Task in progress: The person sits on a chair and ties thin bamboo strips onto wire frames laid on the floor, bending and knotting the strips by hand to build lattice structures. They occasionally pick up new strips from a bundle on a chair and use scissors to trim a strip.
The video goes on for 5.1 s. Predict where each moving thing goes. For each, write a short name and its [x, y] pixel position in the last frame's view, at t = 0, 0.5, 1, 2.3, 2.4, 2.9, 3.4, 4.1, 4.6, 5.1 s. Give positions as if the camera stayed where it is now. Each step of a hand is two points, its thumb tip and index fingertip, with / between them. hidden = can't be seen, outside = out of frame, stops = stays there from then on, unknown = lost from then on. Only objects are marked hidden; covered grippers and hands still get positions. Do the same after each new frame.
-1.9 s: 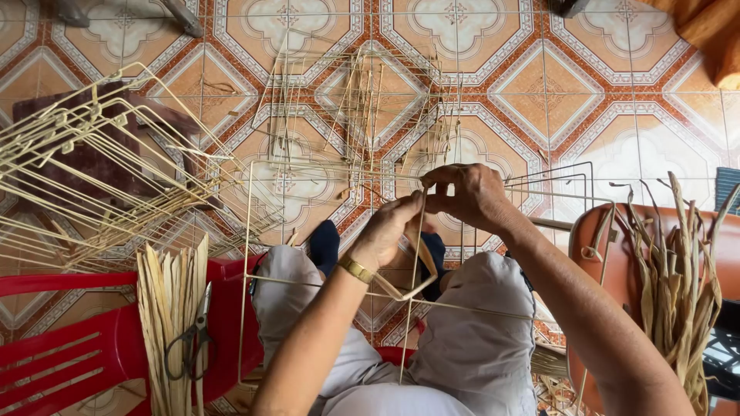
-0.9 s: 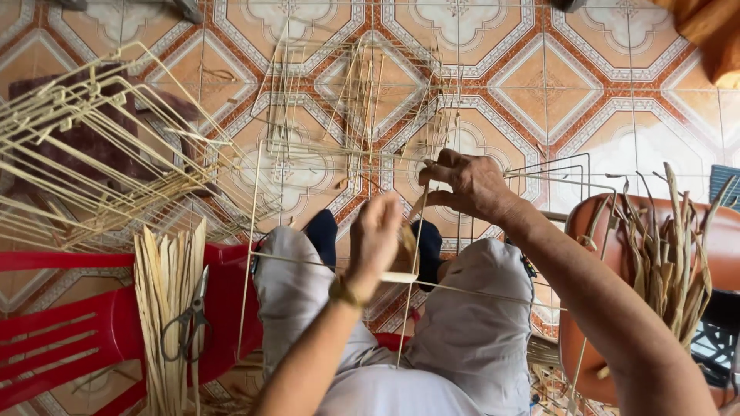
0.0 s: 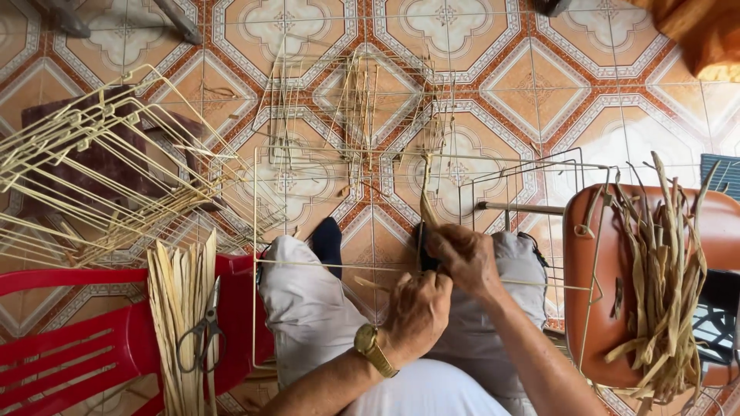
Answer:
flat tan fiber strip: [430, 217] [458, 269] [404, 219] [408, 235] [401, 244] [429, 245] [423, 260] [425, 252] [420, 256] [413, 248]
left hand: [443, 290]/[442, 291] [426, 197]/[440, 199] [401, 234]/[389, 247] [397, 243]/[388, 251] [399, 260]/[383, 277] [442, 271]/[430, 278] [413, 244]/[405, 254] [438, 273]/[427, 276] [416, 254]/[404, 261] [411, 253]/[393, 262]
right hand: [434, 240]/[431, 231] [435, 233]/[429, 243] [431, 227]/[420, 224] [415, 204]/[415, 217] [413, 203]/[414, 217] [435, 261]/[440, 263] [435, 225]/[427, 227] [438, 264]/[432, 259] [427, 256]/[427, 249] [420, 213]/[416, 228]

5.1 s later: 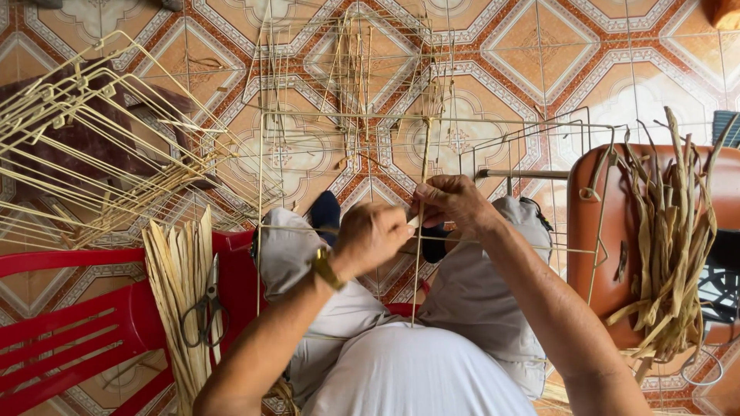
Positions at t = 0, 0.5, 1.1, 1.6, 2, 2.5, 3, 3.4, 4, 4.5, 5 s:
rectangular wire frame: [420, 237] [421, 234] [417, 232] [419, 233] [417, 227] [418, 225] [418, 225] [415, 222] [414, 214] stops
flat tan fiber strip: [414, 221] [424, 208] [434, 232] [420, 211] [416, 230] [408, 246] [405, 234] [423, 247] [404, 236] [421, 250] [408, 232]
left hand: [411, 225]/[394, 235] [434, 258]/[431, 260] [406, 209]/[408, 203] [415, 227]/[410, 222] [409, 252]/[404, 262] [401, 228]/[400, 236] [400, 244]/[391, 251] [436, 278]/[428, 275] [399, 242]/[402, 240] [426, 273]/[418, 277] [403, 246]/[409, 242]
right hand: [420, 184]/[416, 200] [422, 212]/[422, 210] [414, 226]/[415, 218] [414, 219]/[411, 222] [416, 213]/[416, 221] [420, 238]/[422, 230] [416, 220]/[422, 235] [415, 247]/[415, 240] [422, 232]/[421, 197] [418, 242]/[402, 236] [417, 243]/[386, 227]

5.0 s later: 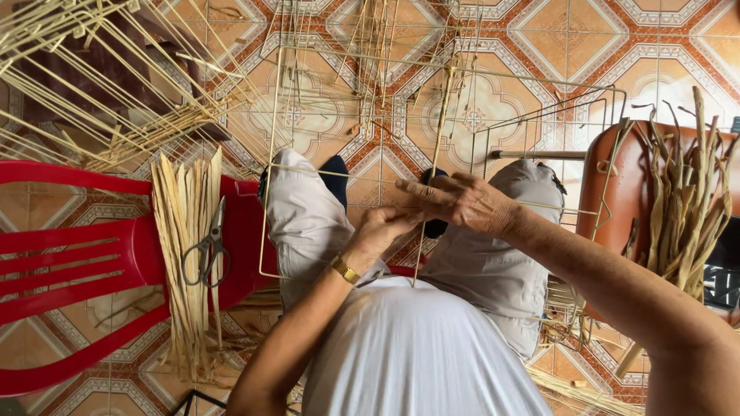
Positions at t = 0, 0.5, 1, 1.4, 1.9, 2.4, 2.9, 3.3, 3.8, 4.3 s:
rectangular wire frame: [431, 187] [455, 175] [476, 134] [472, 138] [464, 138] [450, 149] [475, 142] [480, 141] [467, 154] [475, 155]
flat tan fiber strip: [425, 208] [421, 171] [425, 135] [521, 148] [513, 151] [513, 145] [520, 142] [523, 137] [524, 151] [532, 165]
flat tan fiber strip: hidden hidden hidden hidden hidden hidden hidden [163, 233] [95, 193] [323, 174]
left hand: [418, 221]/[424, 219] [419, 188]/[415, 189] [417, 151]/[410, 148] [417, 156]/[390, 145] [409, 140]/[399, 147] [414, 130]/[411, 136] [176, 253]/[176, 247] [167, 245]/[168, 245] [108, 224]/[111, 220] [319, 171]/[313, 170]
right hand: [433, 219]/[405, 199] [436, 165]/[426, 168] [429, 132]/[433, 125] [419, 148]/[440, 147] [418, 154]/[427, 148] [424, 149]/[422, 132] [434, 148]/[439, 140] [439, 145]/[444, 136] [451, 153]/[439, 142] [441, 160]/[431, 169]

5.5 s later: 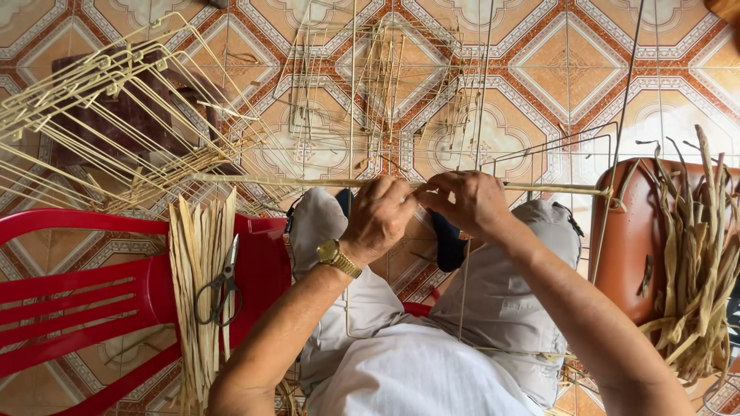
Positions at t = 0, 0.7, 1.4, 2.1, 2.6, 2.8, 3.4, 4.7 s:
flat tan fiber strip: [335, 183] [419, 204] [434, 142] [388, 107] [392, 284] [389, 296] [417, 253] [399, 282]
left hand: [414, 202]/[413, 198] [424, 219]/[416, 218] [412, 177]/[401, 146] [420, 156]/[422, 151] [392, 217]/[400, 213] [393, 221]/[398, 212] [424, 166]/[400, 155] [395, 226]/[397, 223]
right hand: [421, 198]/[423, 191] [430, 189]/[432, 188] [430, 193]/[434, 190] [426, 182]/[431, 182] [424, 194]/[423, 183] [418, 191]/[422, 184] [421, 185]/[439, 193] [412, 204]/[410, 192]

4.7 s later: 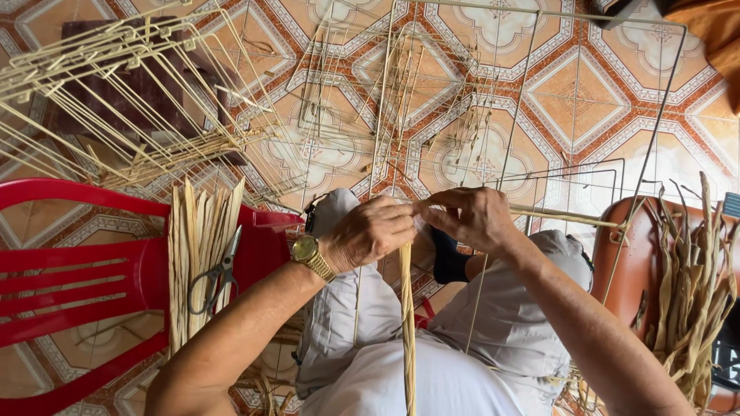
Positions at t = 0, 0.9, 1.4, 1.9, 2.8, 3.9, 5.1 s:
flat tan fiber strip: [407, 295] [421, 193] [371, 273] [422, 186] [412, 183] [387, 175] [369, 148]
left hand: [409, 238]/[411, 235] [428, 188]/[395, 174] [397, 241]/[386, 233] [410, 171]/[391, 171] [399, 173]/[416, 185] [370, 167]/[382, 160] [363, 178]/[363, 183]
right hand: [427, 218]/[425, 205] [425, 212]/[433, 196] [412, 201]/[444, 208] [413, 203]/[438, 209] [409, 190]/[434, 207] [394, 199]/[403, 202] [387, 200]/[386, 198]

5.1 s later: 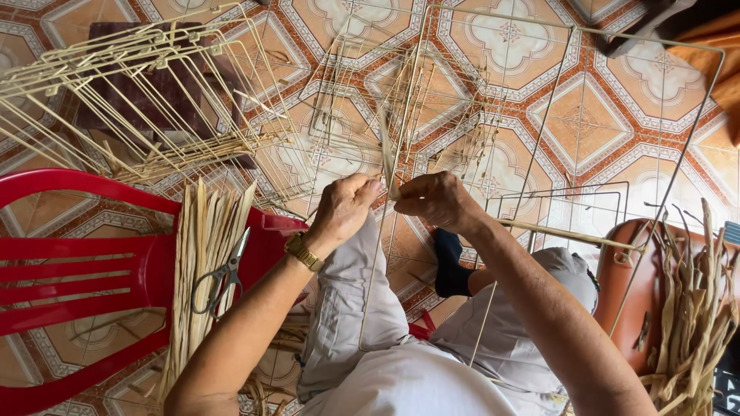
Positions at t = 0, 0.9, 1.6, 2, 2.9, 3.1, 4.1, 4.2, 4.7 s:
flat tan fiber strip: [386, 156] [371, 212] [381, 177] [388, 175] [382, 187] [384, 189] [391, 232] [393, 230] [392, 243]
left hand: [378, 185]/[377, 189] [362, 216]/[356, 221] [367, 180]/[368, 173] [385, 182]/[384, 175] [384, 183]/[382, 167] [387, 177]/[383, 162] [385, 257]/[387, 245] [385, 254]/[388, 244] [378, 190]/[393, 180]

